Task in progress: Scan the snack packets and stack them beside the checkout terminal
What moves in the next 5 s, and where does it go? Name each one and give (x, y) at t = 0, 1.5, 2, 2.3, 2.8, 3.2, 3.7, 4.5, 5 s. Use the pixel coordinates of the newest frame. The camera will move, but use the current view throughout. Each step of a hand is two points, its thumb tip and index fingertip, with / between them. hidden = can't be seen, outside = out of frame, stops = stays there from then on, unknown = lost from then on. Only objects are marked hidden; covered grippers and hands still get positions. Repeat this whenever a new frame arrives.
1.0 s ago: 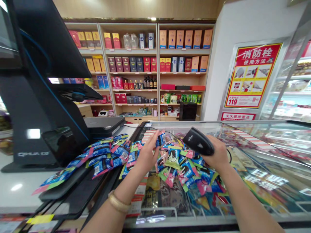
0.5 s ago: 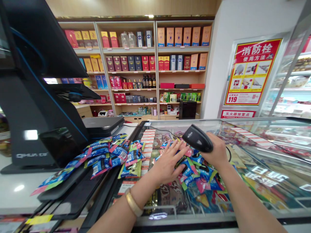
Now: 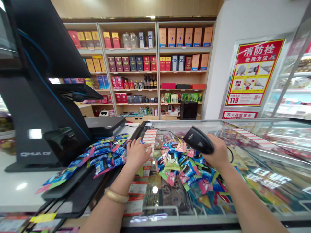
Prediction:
black barcode scanner: (198, 140) (189, 150) (189, 150) (203, 138) (202, 137) (200, 139) (198, 140) stops
blue snack packet: hidden (153, 134) (156, 136) (169, 137) (180, 146) hidden hidden hidden hidden
left hand: (149, 148)/(149, 145) (153, 142)/(151, 137) (156, 144)/(154, 140) (165, 146)/(166, 143) (174, 153)/(179, 140) (183, 161)/(188, 147) (184, 167)/(187, 150) (154, 154)/(151, 140) (143, 159)/(142, 152)
right hand: (200, 146)/(200, 143) (192, 155)/(190, 150) (192, 155)/(190, 151) (204, 144)/(205, 142) (204, 143)/(205, 141) (203, 145)/(202, 141) (201, 145)/(201, 141) stops

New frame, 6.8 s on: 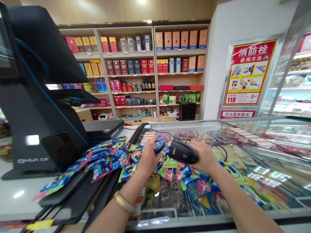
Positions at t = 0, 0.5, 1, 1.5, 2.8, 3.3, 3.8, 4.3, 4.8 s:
black barcode scanner: (183, 153) (181, 153) (181, 152) (196, 140) (193, 142) (187, 151) (184, 152) (194, 142) (194, 142)
blue snack packet: (158, 145) (159, 145) (160, 145) (175, 148) hidden hidden hidden hidden hidden
blue snack packet with green ends: (128, 173) (128, 173) (128, 173) (128, 173) (150, 152) (148, 148) (152, 148) (158, 150) hidden
left hand: (159, 151)/(157, 136) (158, 151)/(159, 141) (159, 152)/(159, 142) (175, 157)/(173, 144) (153, 142)/(153, 148) (149, 141)/(156, 142) (151, 143)/(164, 142) (158, 145)/(156, 145) (166, 154)/(165, 147)
right hand: (188, 157)/(185, 152) (186, 159)/(182, 153) (187, 158)/(184, 152) (199, 146)/(197, 140) (196, 148)/(193, 143) (189, 155)/(186, 149) (186, 159)/(185, 153) (196, 148)/(194, 143) (196, 148)/(194, 143)

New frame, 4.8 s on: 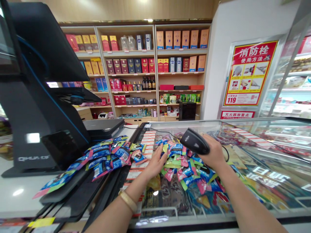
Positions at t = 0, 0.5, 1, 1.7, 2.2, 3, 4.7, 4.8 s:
black barcode scanner: (195, 142) (195, 142) (194, 142) (187, 150) (185, 151) (191, 145) (186, 150) (186, 149)
blue snack packet: (138, 157) hidden hidden (155, 144) (157, 144) hidden hidden hidden
left hand: (166, 153)/(165, 147) (149, 158)/(146, 150) (146, 153)/(146, 151) (152, 141)/(149, 145) (154, 142)/(150, 146) (147, 150)/(146, 142) (154, 141)/(154, 137) (156, 143)/(154, 137)
right hand: (197, 147)/(195, 142) (197, 147)/(195, 141) (197, 148)/(195, 143) (191, 155)/(187, 150) (190, 156)/(188, 152) (194, 150)/(190, 143) (191, 155)/(186, 149) (192, 155)/(187, 149)

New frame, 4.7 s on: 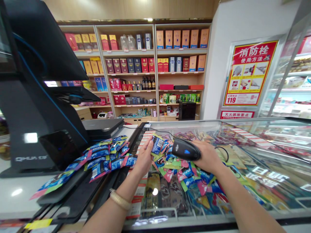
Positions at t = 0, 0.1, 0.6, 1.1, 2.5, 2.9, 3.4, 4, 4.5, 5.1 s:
black barcode scanner: (186, 150) (186, 150) (194, 141) (194, 141) (186, 151) (187, 149) (193, 143) (191, 143) (189, 143) (183, 153)
blue snack packet with pink ends: (130, 161) (130, 161) (130, 161) hidden (151, 144) (152, 144) (160, 156) hidden hidden hidden
blue snack packet with pink ends: hidden hidden hidden hidden (120, 162) (120, 162) (120, 162) (131, 154) (139, 148) (157, 151)
left hand: (154, 141)/(154, 137) (155, 143)/(154, 137) (160, 150)/(160, 149) (150, 162)/(153, 143) (151, 142)/(150, 140) (153, 143)/(151, 140) (165, 164)/(159, 158) (125, 161)/(126, 155) (141, 151)/(138, 145) (158, 155)/(156, 142)
right hand: (191, 156)/(186, 149) (192, 155)/(187, 149) (197, 147)/(194, 142) (197, 147)/(195, 143) (191, 156)/(188, 153) (192, 155)/(188, 148) (196, 148)/(194, 145) (195, 149)/(193, 145) (193, 149)/(191, 145) (186, 159)/(184, 153)

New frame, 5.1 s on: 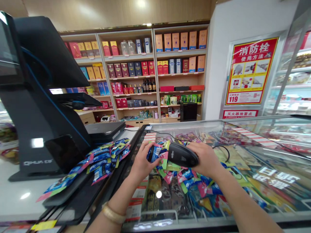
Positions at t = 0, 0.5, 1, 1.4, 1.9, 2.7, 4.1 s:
black barcode scanner: (183, 155) (183, 155) (182, 156) (187, 148) (194, 140) (194, 142) (187, 149)
blue snack packet with pink ends: (52, 190) (52, 190) (52, 190) (52, 190) (52, 190) hidden (149, 139)
left hand: (159, 157)/(156, 144) (160, 157)/(156, 143) (160, 156)/(159, 144) (157, 155)/(158, 143) (171, 146)/(177, 142) (94, 153)/(89, 143) (148, 140)/(150, 138)
right hand: (187, 161)/(184, 155) (185, 162)/(183, 154) (187, 161)/(184, 154) (191, 154)/(189, 149) (198, 146)/(197, 143) (196, 147)/(196, 143) (192, 154)/(189, 150)

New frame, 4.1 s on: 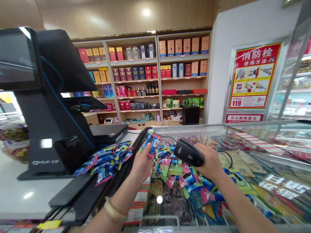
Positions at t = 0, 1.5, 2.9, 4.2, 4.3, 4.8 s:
left hand: (151, 143)/(152, 141) (145, 152)/(147, 146) (148, 150)/(149, 142) (139, 164)/(136, 157) (139, 165)/(135, 157) (140, 148)/(140, 147)

